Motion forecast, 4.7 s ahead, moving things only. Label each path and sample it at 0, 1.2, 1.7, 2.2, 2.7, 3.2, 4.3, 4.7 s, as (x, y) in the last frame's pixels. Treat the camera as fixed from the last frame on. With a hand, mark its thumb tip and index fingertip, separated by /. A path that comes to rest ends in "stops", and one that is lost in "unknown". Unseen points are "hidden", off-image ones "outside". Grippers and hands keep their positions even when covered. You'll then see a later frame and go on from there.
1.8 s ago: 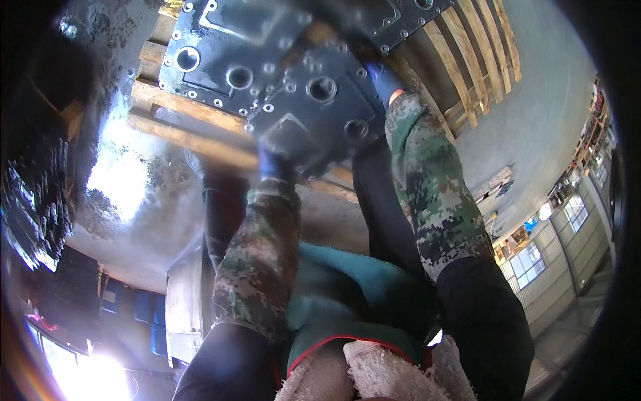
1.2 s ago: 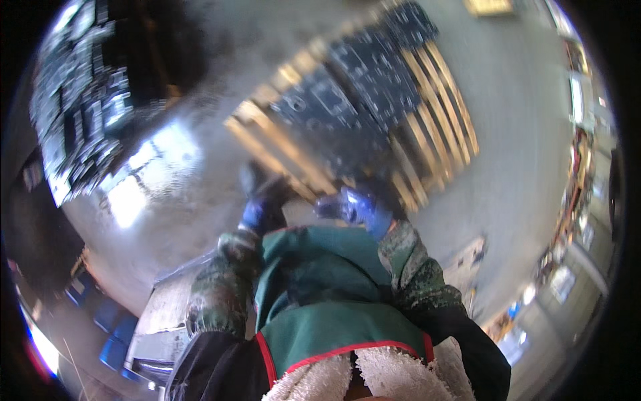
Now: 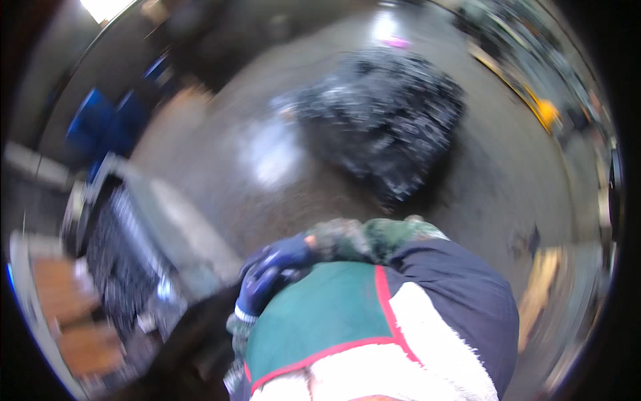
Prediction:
black metal cover plate: hidden (120, 310) (121, 310) (108, 308) (168, 305) (175, 308) (172, 307) (167, 310)
black metal cover plate: hidden (107, 246) (107, 246) (107, 246) (107, 246) (107, 246) (103, 256) (99, 258)
left hand: (278, 276)/(284, 261) (201, 315)/(200, 314) (205, 293)/(200, 289) (170, 339)/(164, 320) (196, 330)/(194, 327) (198, 342)/(202, 341) (195, 337)/(208, 345) (191, 335)/(200, 341)
right hand: (277, 284)/(254, 283) (133, 289)/(125, 302) (132, 310)/(129, 314) (88, 305)/(88, 313) (181, 305)/(182, 317) (166, 280)/(163, 279) (111, 230)/(111, 233) (87, 242)/(89, 249)

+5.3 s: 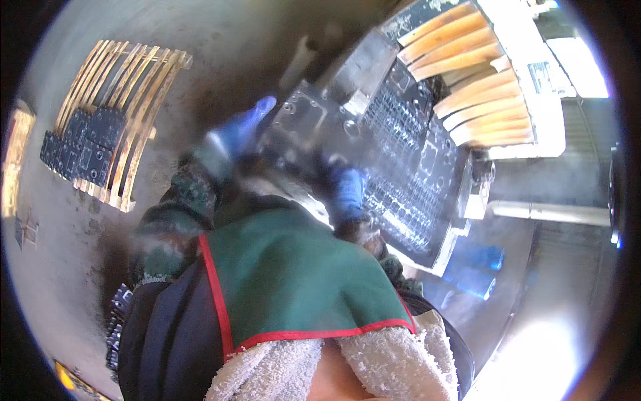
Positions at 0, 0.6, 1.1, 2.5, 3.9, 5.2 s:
black metal cover plate: (312, 132) (305, 144) (295, 140) (340, 140) hidden hidden
black metal cover plate: hidden hidden (403, 94) (410, 159) (312, 134) (324, 135)
black metal cover plate: (441, 160) (438, 165) (444, 154) (444, 154) (444, 154) (438, 144)
left hand: (267, 108)/(277, 121) (270, 120)/(263, 116) (257, 122)/(253, 120) (349, 157)/(338, 108) (273, 95)/(258, 85) (293, 112)/(284, 112)
right hand: (317, 169)/(320, 141) (415, 186)/(422, 181) (405, 118)/(417, 104) (428, 168)/(425, 157) (337, 161)/(352, 159) (462, 162)/(456, 145)

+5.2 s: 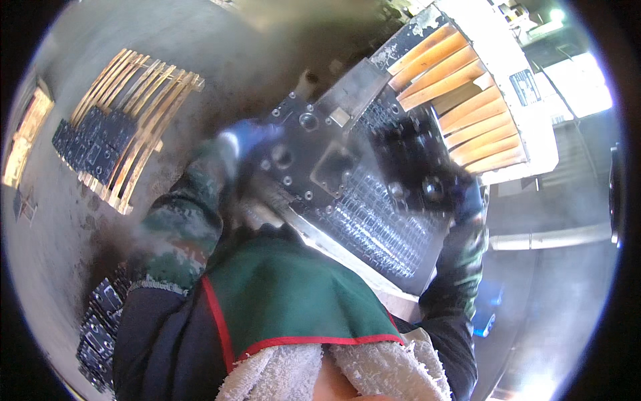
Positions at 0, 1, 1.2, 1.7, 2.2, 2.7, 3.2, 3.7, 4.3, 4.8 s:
black metal cover plate: (416, 162) (325, 166) (325, 170) (326, 170) (249, 103) (174, 72) (150, 94) (144, 78) (135, 85) (122, 107)
left hand: (277, 131)/(271, 133) (284, 105)/(288, 124) (292, 110)/(290, 127) (263, 112)/(284, 111) (188, 51)/(199, 67) (132, 62)/(136, 63) (111, 118)/(123, 123) (129, 89)/(125, 107) (128, 105)/(134, 104) (124, 115)/(129, 116)
right hand: (438, 176)/(432, 160) (367, 170)/(375, 169) (337, 171)/(342, 169) (287, 176)/(290, 175) (273, 122)/(278, 124) (213, 65)/(215, 66) (161, 74)/(161, 78) (146, 69)/(146, 73) (125, 76)/(127, 81) (108, 102)/(108, 103)

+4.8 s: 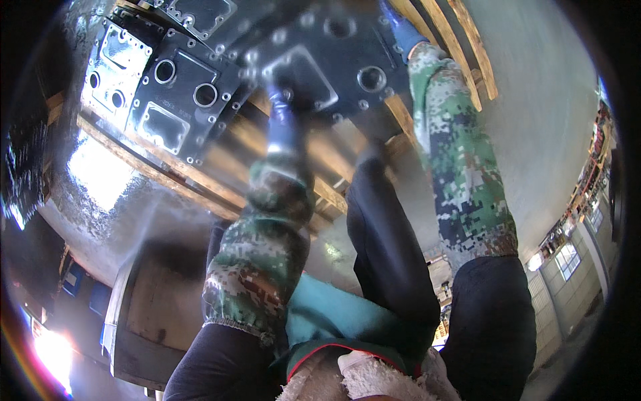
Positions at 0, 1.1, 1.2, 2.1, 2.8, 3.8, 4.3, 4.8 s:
black metal cover plate: hidden hidden hidden hidden hidden (128, 379) (132, 360) (133, 364)
left hand: (274, 85)/(289, 80) (302, 107)/(301, 113) (302, 143)/(306, 137) (139, 381)/(157, 370) (127, 386)/(121, 373) (120, 377)/(116, 368) (111, 375)/(113, 368) (106, 366)/(113, 366)
right hand: (376, 13)/(380, 9) (379, 15)/(389, 8) (381, 25)/(377, 14) (86, 372)/(76, 345) unknown

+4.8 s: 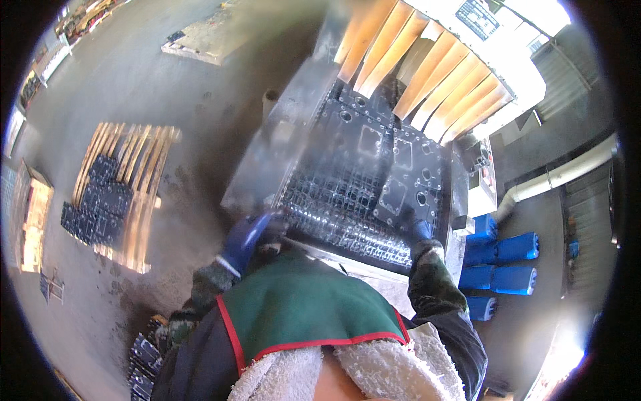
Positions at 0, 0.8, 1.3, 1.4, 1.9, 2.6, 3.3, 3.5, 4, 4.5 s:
black metal cover plate: (409, 202) (414, 197) (303, 149) (264, 173) (262, 186) (260, 179) (270, 172) (270, 172) (270, 172) hidden
black metal cover plate: (418, 160) (418, 160) (418, 160) (418, 160) (418, 160) (414, 169) (412, 169) (404, 167) (377, 196) (307, 188)
left hand: (269, 229)/(276, 216) (272, 209)/(285, 210) (211, 147)/(226, 141) (204, 148)/(214, 141) (233, 173)/(238, 171) (227, 156)/(225, 157) (304, 180)/(301, 160) (379, 232)/(374, 202) (368, 237)/(367, 228) (270, 154)/(270, 158)
right hand: (398, 223)/(407, 210) (415, 215)/(414, 200) (324, 173)/(316, 156) (292, 187)/(286, 167) (288, 213)/(308, 194) (398, 191)/(407, 180) (408, 185)/(417, 173) (405, 188)/(403, 178) (390, 168)/(393, 165) (346, 187)/(343, 190)

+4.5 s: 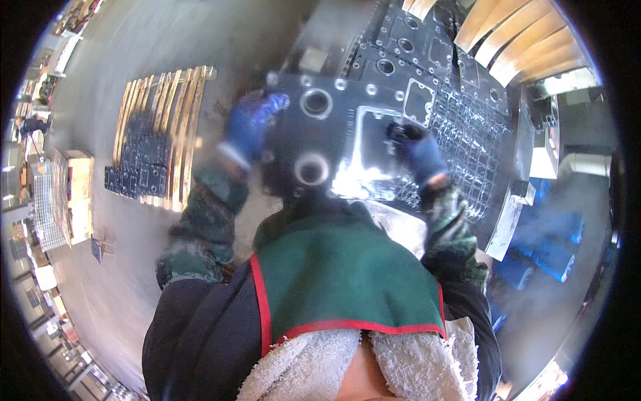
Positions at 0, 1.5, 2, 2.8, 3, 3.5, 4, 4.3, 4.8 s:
black metal cover plate: (338, 137) (307, 116) (283, 115) hidden hidden hidden hidden hidden hidden
black metal cover plate: (399, 90) (422, 115) (443, 63) (283, 113) (289, 112) (291, 111) (291, 110) (294, 107) (295, 100)
black metal cover plate: (420, 43) (420, 43) (420, 43) (420, 43) (420, 43) (420, 43) (420, 43) (418, 51) (435, 22)
left hand: (285, 97)/(290, 101) (264, 92)/(263, 89) (319, 96)/(360, 112) (266, 139)/(283, 125) (271, 140)/(290, 134) (240, 103)/(247, 102) (244, 106)/(249, 105) (245, 101)/(248, 104) (257, 91)/(263, 86)
right hand: (391, 131)/(389, 133) (423, 140)/(418, 126) (487, 56)/(472, 37) (377, 128)/(377, 116) (340, 128)/(346, 114) (343, 124)/(346, 113) (409, 88)/(431, 74) (384, 61)/(385, 53) (448, 1)/outside

